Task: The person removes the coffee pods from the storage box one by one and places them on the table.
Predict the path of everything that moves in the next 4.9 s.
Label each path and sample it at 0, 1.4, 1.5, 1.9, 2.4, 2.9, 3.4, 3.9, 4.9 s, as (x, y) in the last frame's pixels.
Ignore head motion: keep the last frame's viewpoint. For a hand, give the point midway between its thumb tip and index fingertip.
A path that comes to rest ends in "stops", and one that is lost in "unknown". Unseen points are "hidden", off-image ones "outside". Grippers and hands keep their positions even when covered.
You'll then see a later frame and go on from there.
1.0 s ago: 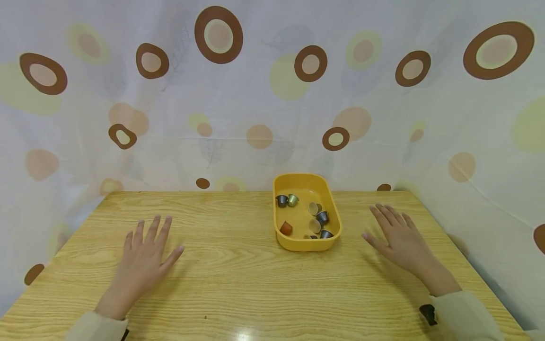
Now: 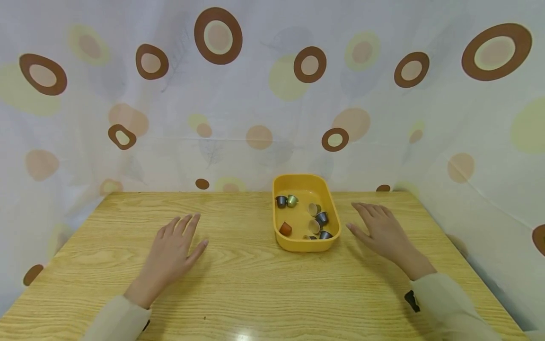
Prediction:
left hand: (212, 227) (253, 216) (256, 216) (269, 215) (280, 211) (286, 212) (285, 213) (284, 213) (278, 220)
right hand: (354, 213) (337, 205) (336, 204) (334, 201) (332, 199) (331, 200) (331, 200) (332, 200) (328, 206)

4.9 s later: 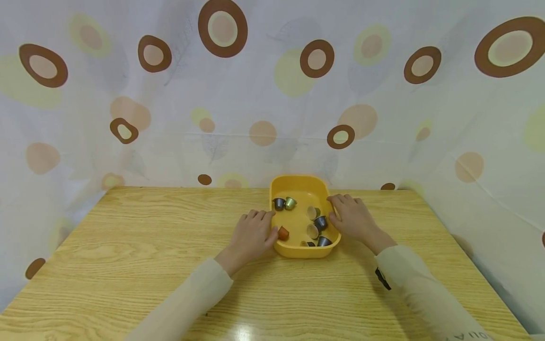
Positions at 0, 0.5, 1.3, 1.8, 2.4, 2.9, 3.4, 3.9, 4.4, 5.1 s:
yellow plastic storage box: (303, 216) (298, 220) (287, 231) (282, 237) (278, 241) stops
left hand: (281, 218) (275, 223) (264, 234) (259, 241) (254, 245) (252, 247) (251, 243) (252, 233) (252, 225) (252, 224)
right hand: (332, 204) (328, 209) (319, 218) (314, 223) (310, 228) (308, 230) (309, 229) (305, 224) (296, 233) (290, 245)

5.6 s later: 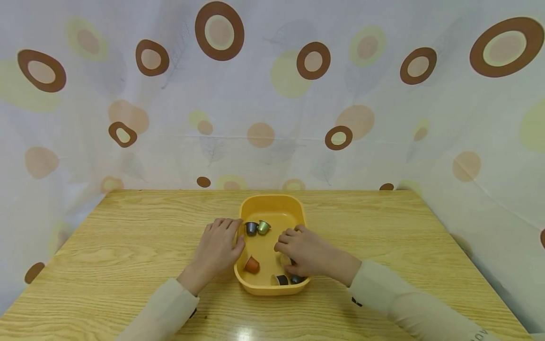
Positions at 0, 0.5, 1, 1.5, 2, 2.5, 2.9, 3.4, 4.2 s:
dark coffee pod with foil lid: (285, 262) (284, 262) (284, 263) (282, 263) (283, 263) (284, 260) (285, 258) (285, 252) (293, 236)
right hand: (286, 256) (288, 258) (288, 258) (287, 253) (288, 257) (287, 255) (288, 254) (288, 250) (295, 234)

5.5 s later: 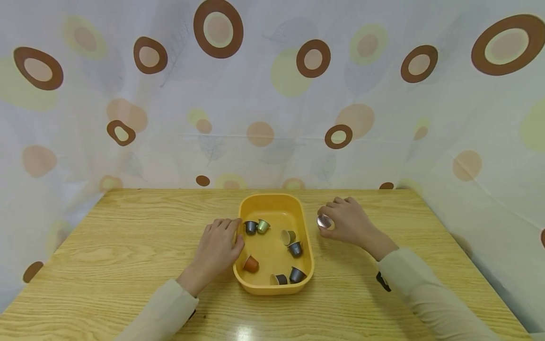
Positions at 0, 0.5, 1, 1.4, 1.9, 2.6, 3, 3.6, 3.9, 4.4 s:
right hand: (325, 221) (330, 226) (330, 226) (329, 225) (329, 223) (323, 216) (313, 216) (302, 220) (297, 224) (293, 227)

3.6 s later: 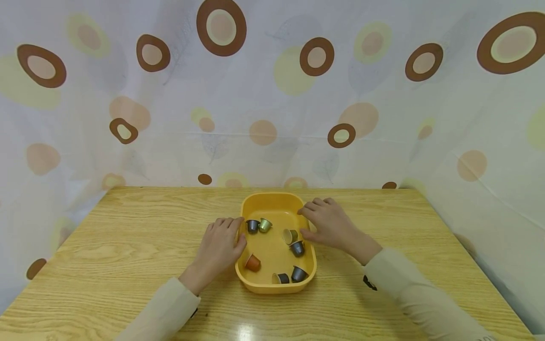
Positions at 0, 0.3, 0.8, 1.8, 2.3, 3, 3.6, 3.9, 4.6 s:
olive coffee pod with foil lid: (290, 236) (290, 236) (290, 236) (288, 236) (286, 237) (286, 237) (288, 234) (288, 231) (292, 224)
right hand: (305, 220) (300, 223) (295, 226) (292, 233) (291, 237) (292, 236) (291, 231) (291, 229) (293, 225)

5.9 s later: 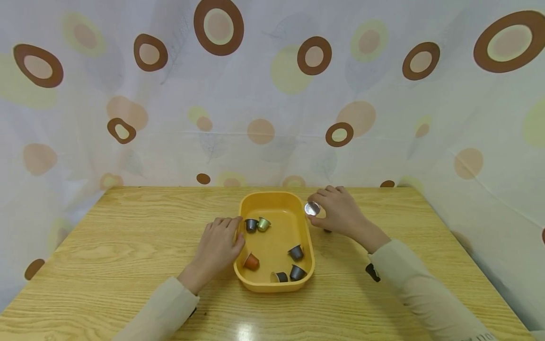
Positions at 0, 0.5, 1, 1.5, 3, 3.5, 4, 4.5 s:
olive coffee pod with foil lid: (313, 208) (324, 212) (333, 214) (343, 214) (347, 221) stops
right hand: (314, 209) (325, 212) (334, 214) (342, 213) (347, 220) (346, 214) (334, 215) (318, 217)

